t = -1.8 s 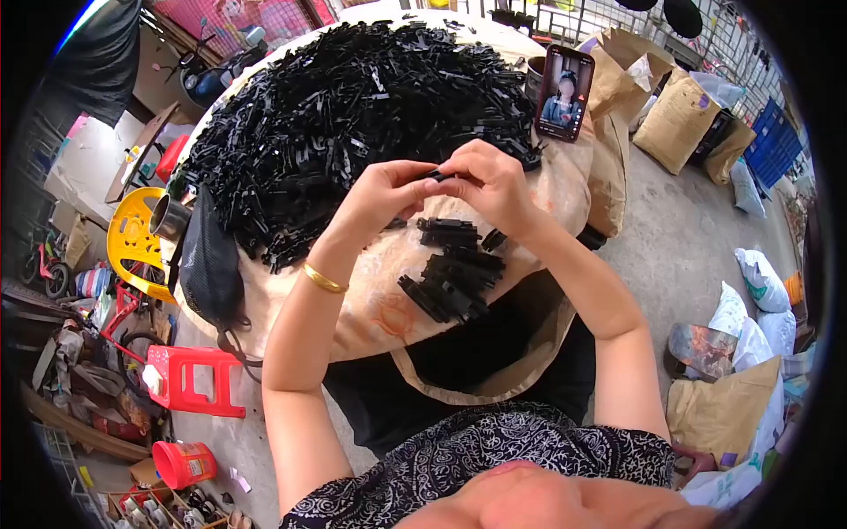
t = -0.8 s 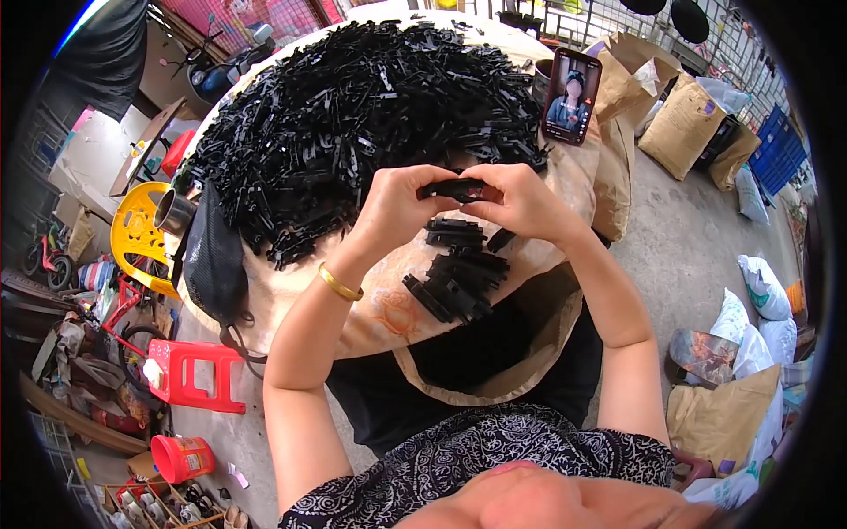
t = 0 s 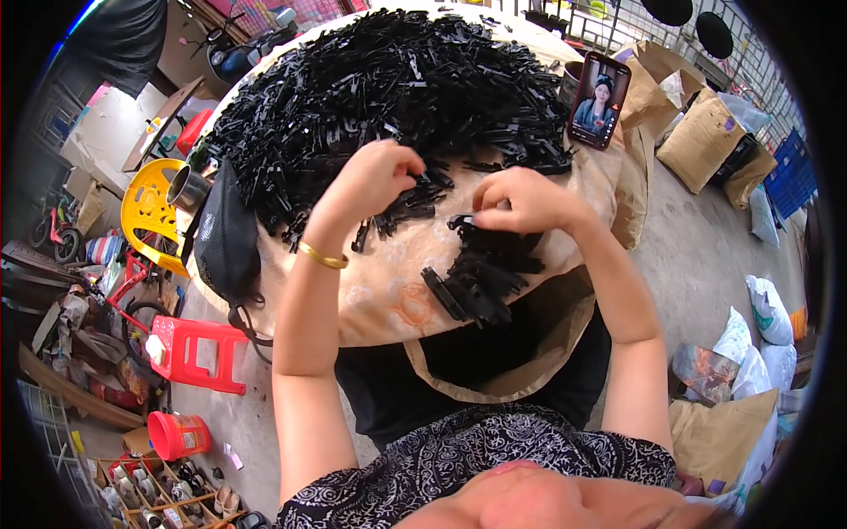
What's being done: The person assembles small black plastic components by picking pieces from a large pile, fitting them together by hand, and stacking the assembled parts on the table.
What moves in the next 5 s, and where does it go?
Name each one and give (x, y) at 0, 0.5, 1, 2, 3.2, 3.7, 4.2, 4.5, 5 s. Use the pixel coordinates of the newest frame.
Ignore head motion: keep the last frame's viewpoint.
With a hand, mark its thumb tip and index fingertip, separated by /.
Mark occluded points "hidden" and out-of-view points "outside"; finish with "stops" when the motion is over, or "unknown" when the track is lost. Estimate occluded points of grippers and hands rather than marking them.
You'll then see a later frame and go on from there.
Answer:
black plastic clip: hidden hidden (392, 134) (417, 143) (440, 152) (428, 152) (416, 173) (440, 256) (440, 259)
left hand: (407, 182)/(417, 171) (410, 164)/(415, 158) (377, 122)/(388, 118) (402, 130)/(413, 146) (434, 165)/(436, 143) (439, 162)/(439, 139) (423, 185)/(421, 168) (436, 247)/(434, 239) (440, 178)/(445, 169)
right hand: (479, 220)/(489, 207) (440, 197)/(438, 185) (446, 146)/(446, 138) (450, 145)/(445, 130) (449, 167)/(444, 144) (446, 150)/(440, 144) (435, 173)/(430, 165) (438, 178)/(429, 166) (472, 112)/(468, 108)

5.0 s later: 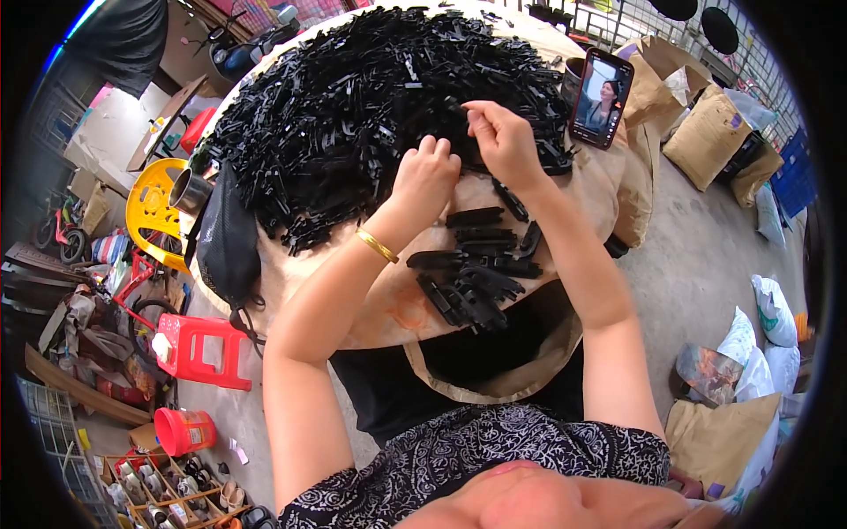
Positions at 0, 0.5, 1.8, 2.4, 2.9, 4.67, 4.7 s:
black plastic clip: hidden (429, 148) (426, 169) (436, 236) stops
left hand: (440, 178)/(445, 169) (406, 132)/(411, 131) (423, 177)/(426, 157) (342, 172)/(338, 156) (349, 167)/(351, 158) (418, 177)/(420, 154) (417, 178)/(420, 155)
right hand: (471, 111)/(467, 108) (448, 141)/(436, 138) (440, 176)/(440, 161) (448, 186)/(428, 161) (431, 168)/(427, 157) (435, 176)/(433, 154) (435, 174)/(434, 152)

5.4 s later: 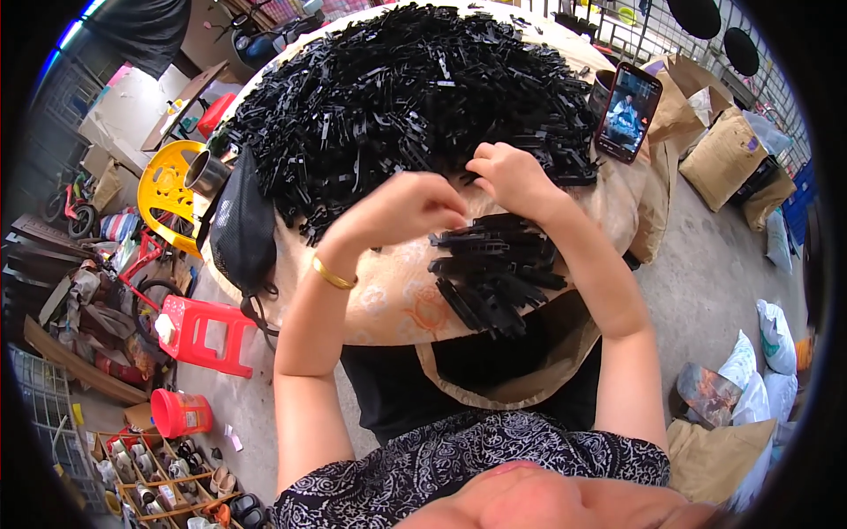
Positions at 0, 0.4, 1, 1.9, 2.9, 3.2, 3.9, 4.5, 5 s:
black plastic clip: hidden (433, 191) (439, 154) (455, 160) (418, 254) (422, 260) stops
left hand: (452, 228)/(461, 214) (426, 201)/(432, 179) (440, 161)/(437, 143) (447, 166)/(439, 149) (412, 267)/(410, 250) (409, 201)/(416, 181) (442, 144)/(446, 155) (441, 172)/(440, 149) (446, 173)/(447, 150)
right hand: (479, 183)/(471, 171) (473, 162)/(464, 139) (461, 165)/(454, 151) (461, 171)/(459, 147) (440, 219)/(442, 209) (453, 211)/(455, 196) (463, 153)/(466, 150) (459, 184)/(457, 141) (459, 176)/(453, 154)

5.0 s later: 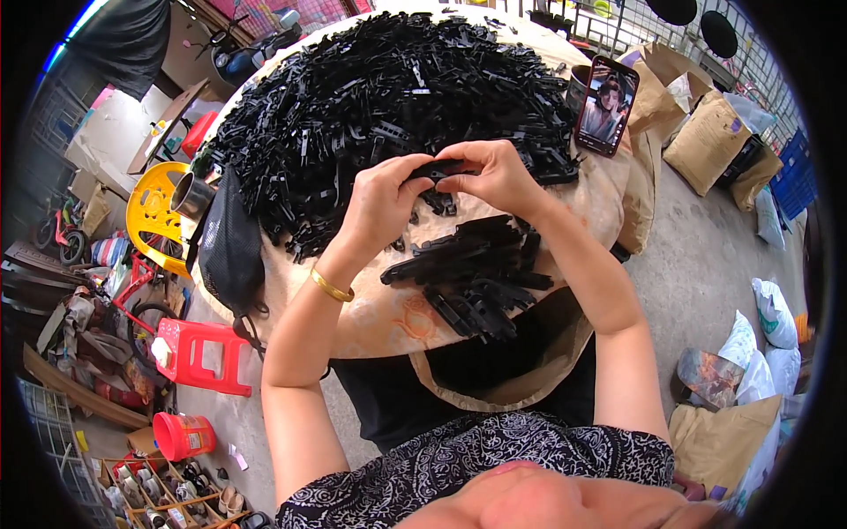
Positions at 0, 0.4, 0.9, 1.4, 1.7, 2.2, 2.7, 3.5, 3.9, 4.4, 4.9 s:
black plastic clip: (442, 168) (424, 171) (431, 170) (428, 176) (423, 178) (426, 181) (456, 238) hidden hidden hidden hidden
black plastic clip: hidden hidden hidden hidden hidden hidden hidden (400, 130) (428, 159) (435, 170) (436, 169)
left hand: (426, 181)/(426, 158) (420, 188)/(420, 163) (432, 185)/(428, 165) (426, 183)/(426, 172) (423, 185)/(425, 172) (425, 184)/(424, 175) (464, 244)/(467, 226) (395, 135)/(396, 116) (417, 162)/(418, 152) (421, 180)/(420, 160) (430, 182)/(424, 163)
right hand: (440, 183)/(433, 161) (437, 183)/(435, 162) (444, 180)/(439, 163) (442, 180)/(436, 159) (441, 186)/(432, 169) (442, 188)/(429, 169) (444, 195)/(442, 184) (450, 151)/(446, 135) (444, 167)/(434, 144) (437, 191)/(436, 161) (444, 183)/(444, 158)

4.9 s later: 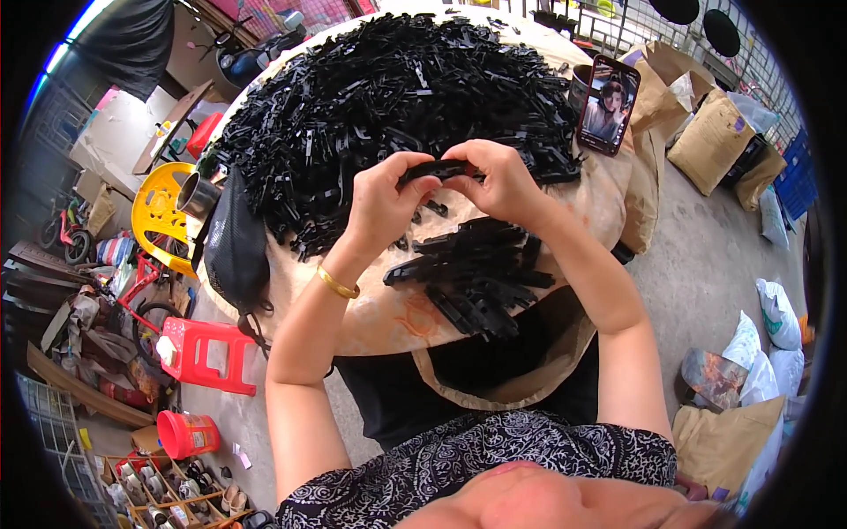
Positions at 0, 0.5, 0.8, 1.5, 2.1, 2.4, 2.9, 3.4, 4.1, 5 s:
left hand: (433, 182)/(427, 163) (429, 186)/(430, 168) (429, 186)/(428, 167) (411, 145)/(416, 139) (412, 152)/(420, 142) (421, 155)/(426, 152) (427, 163)/(426, 146) (429, 173)/(425, 160) (429, 179)/(425, 159) (406, 187)/(387, 176)
right hand: (446, 183)/(446, 158) (447, 186)/(447, 163) (441, 180)/(436, 163) (450, 203)/(433, 183) (448, 170)/(443, 154) (446, 173)/(441, 161) (440, 179)/(437, 151) (447, 178)/(445, 156) (447, 169)/(444, 160) (441, 181)/(441, 174)

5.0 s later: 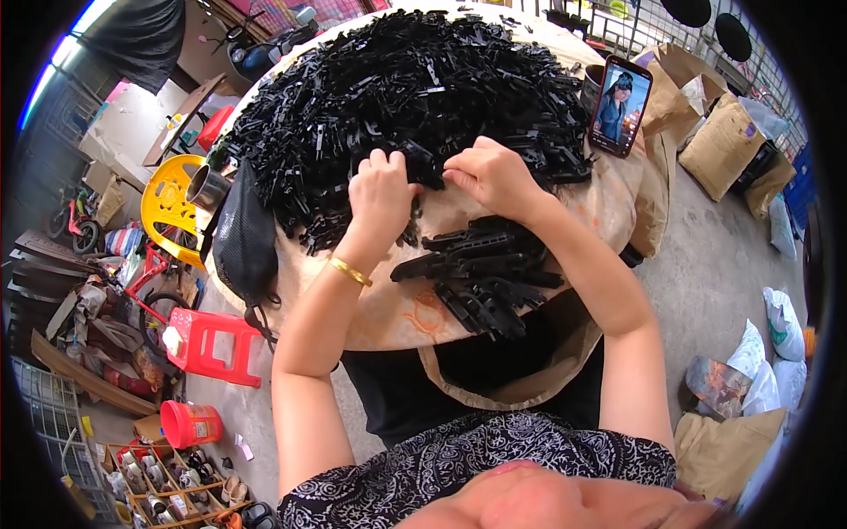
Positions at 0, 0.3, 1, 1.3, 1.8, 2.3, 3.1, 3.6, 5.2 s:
black plastic clip: hidden (422, 162) (433, 161) (444, 164) (444, 167) (456, 195) hidden hidden hidden
left hand: (416, 184)/(397, 172) (409, 174)/(401, 163) (436, 165)/(435, 147) (434, 173)/(431, 145) (438, 175)/(436, 154) (452, 201)/(457, 187) (418, 155)/(423, 144) (435, 156)/(449, 150) (441, 174)/(437, 156)
right hand: (450, 178)/(451, 171) (454, 162)/(445, 151) (454, 164)/(448, 153) (450, 179)/(447, 145) (454, 182)/(451, 154) (474, 137)/(467, 139) (457, 161)/(456, 148) (452, 165)/(447, 152) (456, 182)/(451, 156)

